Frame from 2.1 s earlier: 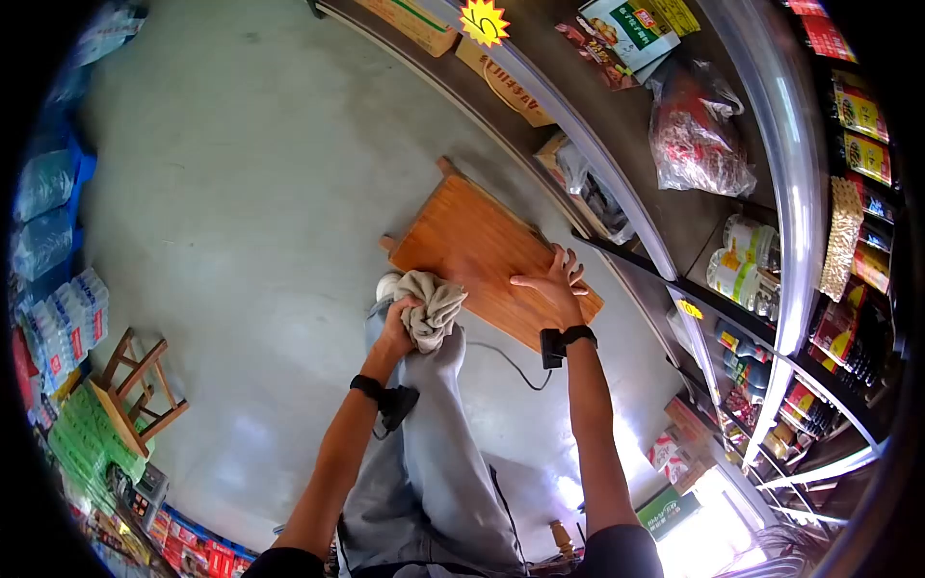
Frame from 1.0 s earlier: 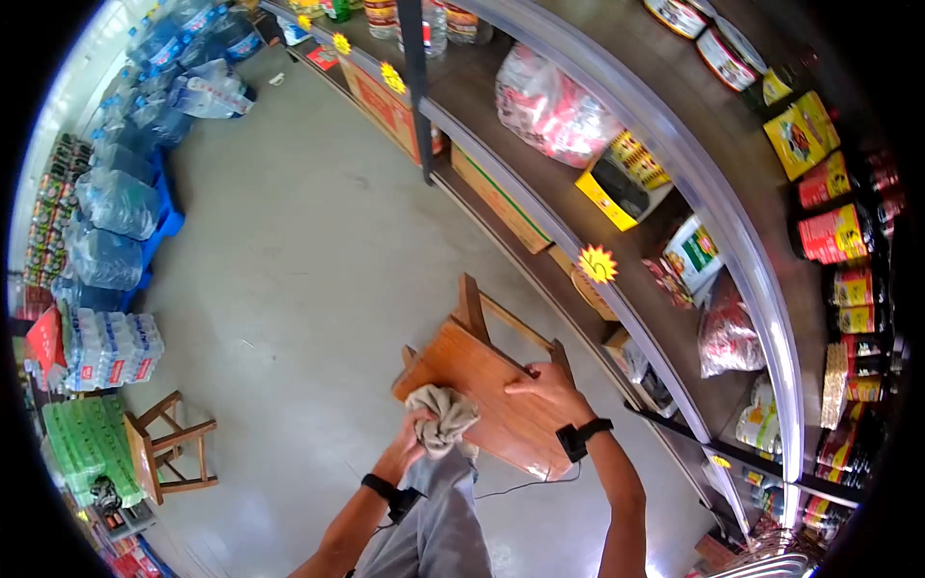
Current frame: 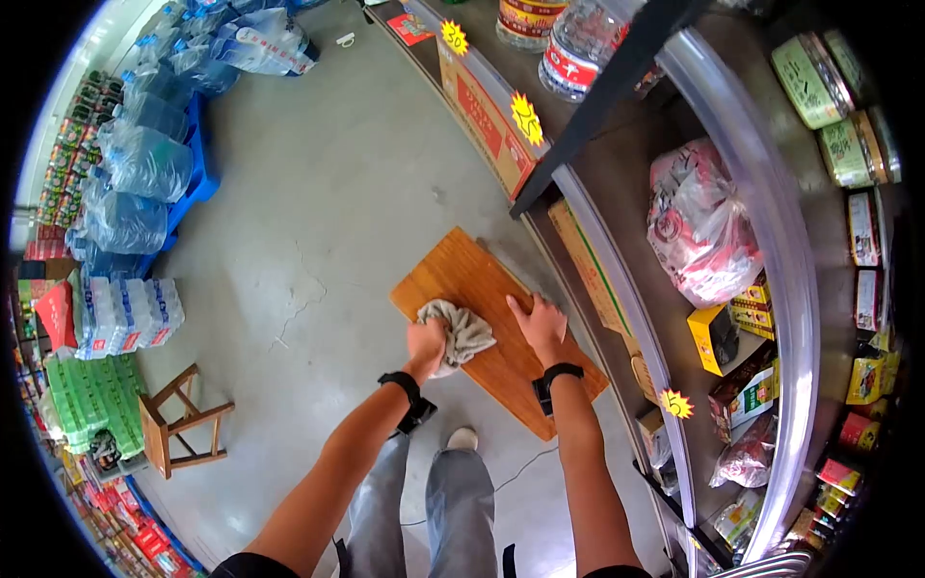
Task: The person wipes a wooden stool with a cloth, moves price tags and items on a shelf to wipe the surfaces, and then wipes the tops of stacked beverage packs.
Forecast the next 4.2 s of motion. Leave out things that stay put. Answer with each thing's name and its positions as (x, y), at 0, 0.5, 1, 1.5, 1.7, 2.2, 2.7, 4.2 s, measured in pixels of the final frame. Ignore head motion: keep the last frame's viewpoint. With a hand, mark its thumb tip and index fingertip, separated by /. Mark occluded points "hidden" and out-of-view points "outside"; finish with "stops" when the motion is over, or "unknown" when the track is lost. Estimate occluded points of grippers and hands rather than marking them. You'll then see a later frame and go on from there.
grey cloth: (458, 335) (349, 359) hidden hidden hidden hidden hidden hidden
left hand: (441, 318)/(442, 328) (336, 316)/(364, 330) unknown
right hand: (508, 296)/(536, 290) (610, 534)/(648, 509) unknown

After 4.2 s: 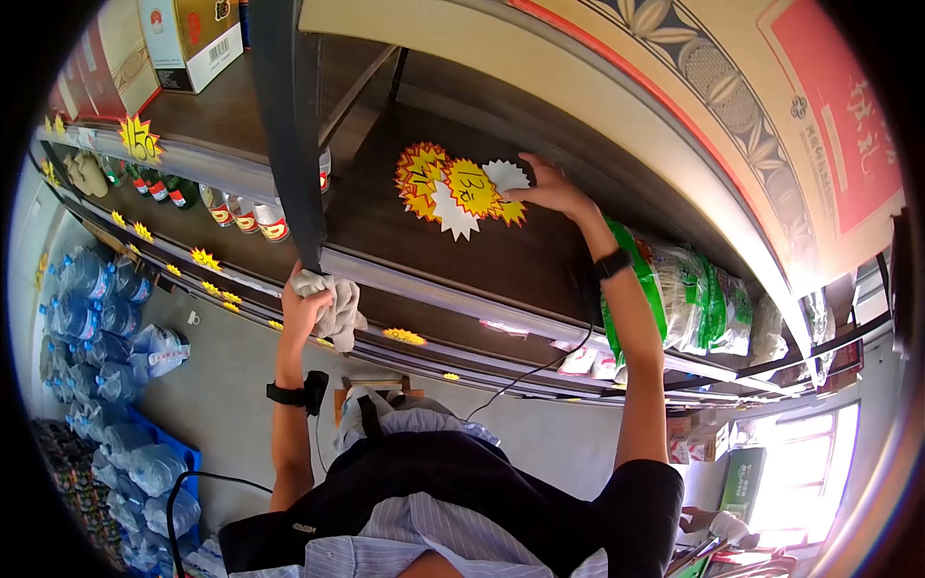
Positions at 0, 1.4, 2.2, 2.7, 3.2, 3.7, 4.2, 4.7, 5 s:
grey cloth: (332, 308) (360, 353) (364, 296) (410, 257) (437, 289) (737, 324) (830, 333) (811, 333) (804, 289)
large tan and red carton: (781, 123) (781, 123) (781, 123) (781, 123) (781, 123) (781, 123) (764, 73) (710, 37) (689, 43)
starburst price tag, white back: (471, 188) (500, 194) (492, 197) (492, 197) hidden hidden hidden hidden hidden
starburst price tag, white back: (504, 179) (499, 158) (517, 191) (513, 185) hidden hidden hidden hidden hidden
starburst price tag, white back: (454, 214) (496, 184) (464, 217) (464, 217) hidden hidden hidden hidden hidden
yellow starburst price tag: (509, 211) (509, 211) (509, 211) (509, 211) (475, 218) (501, 220) stops
left hand: (324, 290)/(319, 255) (330, 336)/(347, 290) (336, 277)/(358, 237) (396, 209)/(402, 200) (444, 275)/(429, 191) (666, 159)/outside outside outside outside
right hand: (510, 187)/(518, 156) (539, 175)/(535, 177) (533, 195)/(533, 195) (525, 183)/(540, 186) (503, 249)/(498, 187) (711, 327)/(772, 308) (824, 338)/(841, 313) (816, 328)/(833, 328) (806, 272)/(803, 250)

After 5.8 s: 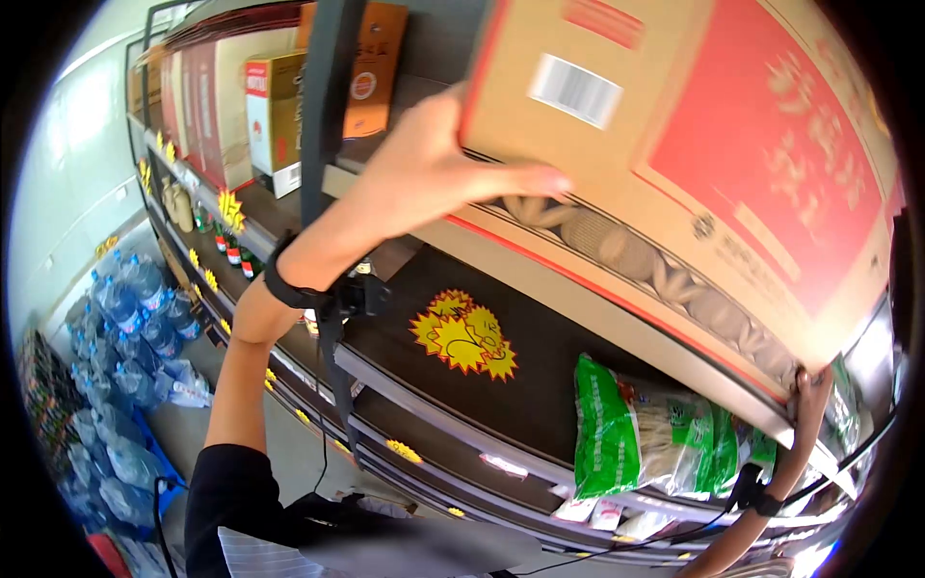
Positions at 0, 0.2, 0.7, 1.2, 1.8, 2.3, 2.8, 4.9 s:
grey cloth: (771, 408) (757, 416) (712, 440) (230, 86) (496, 89) (464, 132) (356, 162) (395, 136)
large tan and red carton: (694, 173) (711, 159) (660, 99) stops
left hand: (563, 184)/(545, 114) (563, 192)/(511, 88) (485, 484)/(495, 444) (204, 106)/(198, 91) (505, 92)/(509, 61) (471, 138)/(470, 137) (304, 137)/(376, 172) (386, 136)/(426, 103)
right hand: (802, 369)/(818, 355) (802, 371)/(826, 358) (690, 488)/(745, 442) (577, 330)/(634, 265) (646, 283)/(685, 239) (648, 278)/(680, 234) (646, 286)/(680, 246) (427, 492)/(441, 474)

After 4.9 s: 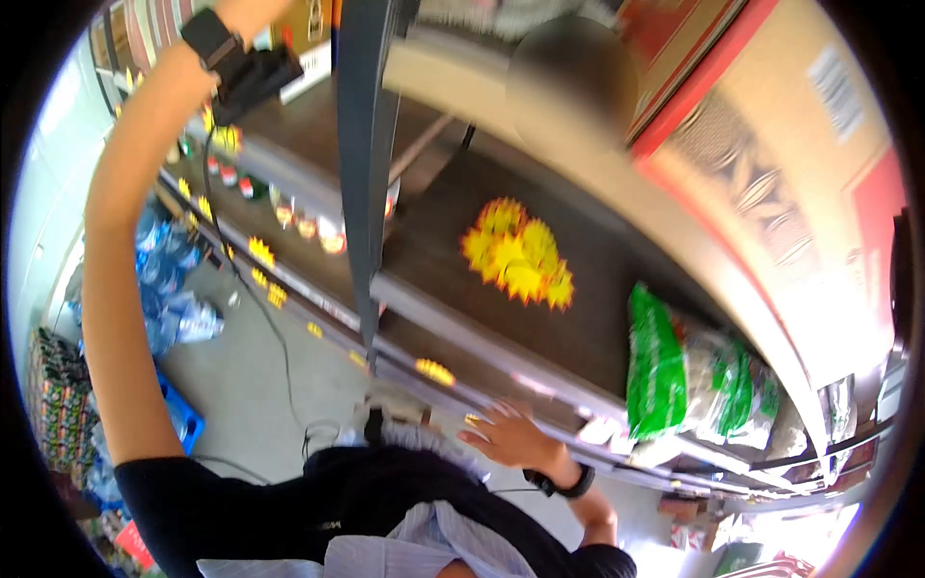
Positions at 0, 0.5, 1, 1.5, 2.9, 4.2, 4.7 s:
grey cloth: (484, 14) outside (567, 8) outside (832, 429) (852, 461) hidden
large tan and red carton: (788, 181) (788, 181) (788, 181) (788, 181) (829, 184) (819, 185) (776, 160)
left hand: (478, 13)/outside outside (585, 15)/(606, 2) outside (710, 220)/(698, 35) (633, 66)/outside (549, 36)/outside
right hand: (479, 433)/(489, 409) (462, 420)/(455, 404) (437, 414)/(430, 402) (421, 402)/(421, 390) (831, 425)/(832, 398) (846, 447)/(856, 434) (827, 343)/(831, 322)

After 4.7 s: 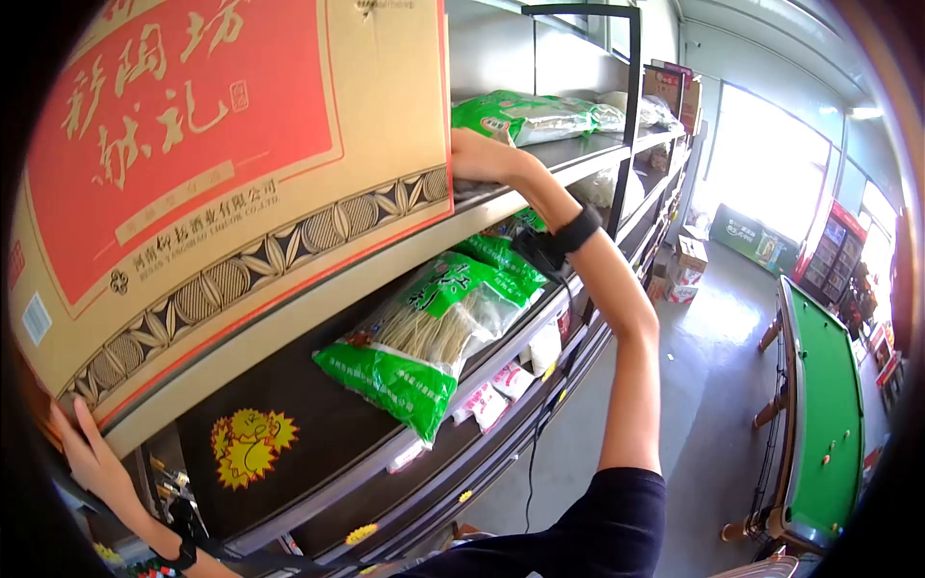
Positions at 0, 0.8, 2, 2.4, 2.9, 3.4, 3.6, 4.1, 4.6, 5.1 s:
grey cloth: hidden hidden (79, 473) (82, 476) (91, 495) (92, 441) (97, 508) hidden (101, 523) (134, 471)
large tan and red carton: (231, 181) (87, 244) stops
left hand: (76, 402)/(53, 391) (135, 472)/(69, 443) (95, 503)/(81, 484) (132, 529)/(121, 521) (129, 535)/(107, 518) (132, 539)/(113, 523) (130, 542)/(111, 526) unknown
right hand: (426, 162)/(419, 144) (419, 294)/(432, 250) (189, 477)/(163, 460) (106, 467)/(86, 450) (117, 482)/(105, 478) (108, 425)/(98, 419) (118, 482)/(108, 488) unknown

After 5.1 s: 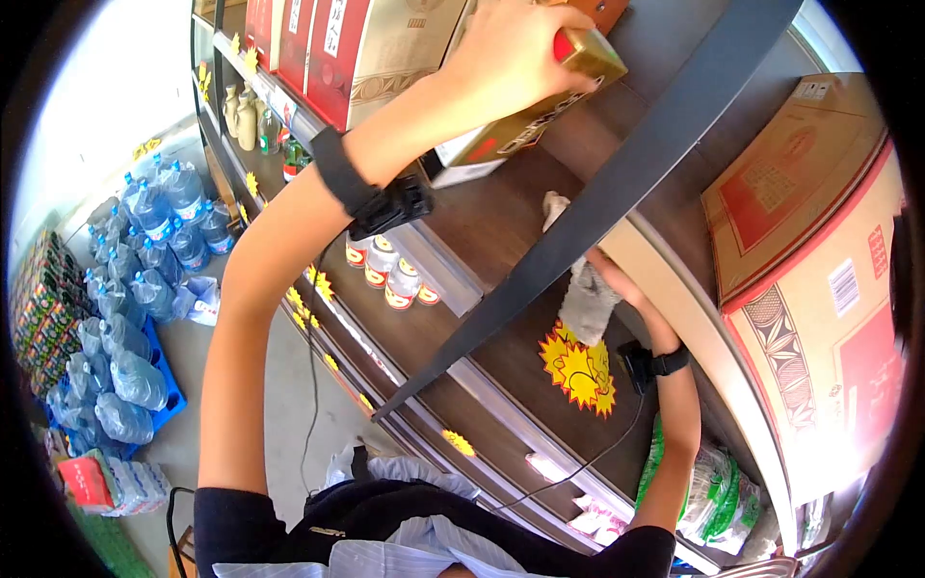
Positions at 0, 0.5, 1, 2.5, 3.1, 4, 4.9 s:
grey cloth: (584, 286) (592, 298) (568, 282) (477, 139) (423, 158) (521, 223) (552, 267)
white and gold Moutai box: (520, 104) (596, 129) (599, 106) (599, 106) (599, 106) (599, 106) (655, 115)
orange and blue liquor box: (600, 17) (600, 17) (530, 36) (149, 260) (146, 257) (533, 37) (535, 41)
left hand: (594, 66)/(589, 17) (670, 89)/(642, 61) (569, 36)/outside (204, 367)/(146, 383) (112, 359)/(88, 360) (556, 33)/outside (643, 101)/(608, 50)
right hand: (583, 240)/(581, 223) (592, 257)/(605, 232) (572, 255)/(572, 234) (487, 137)/(484, 112) (409, 154)/(398, 135) (508, 235)/(494, 211) (552, 244)/(548, 233)

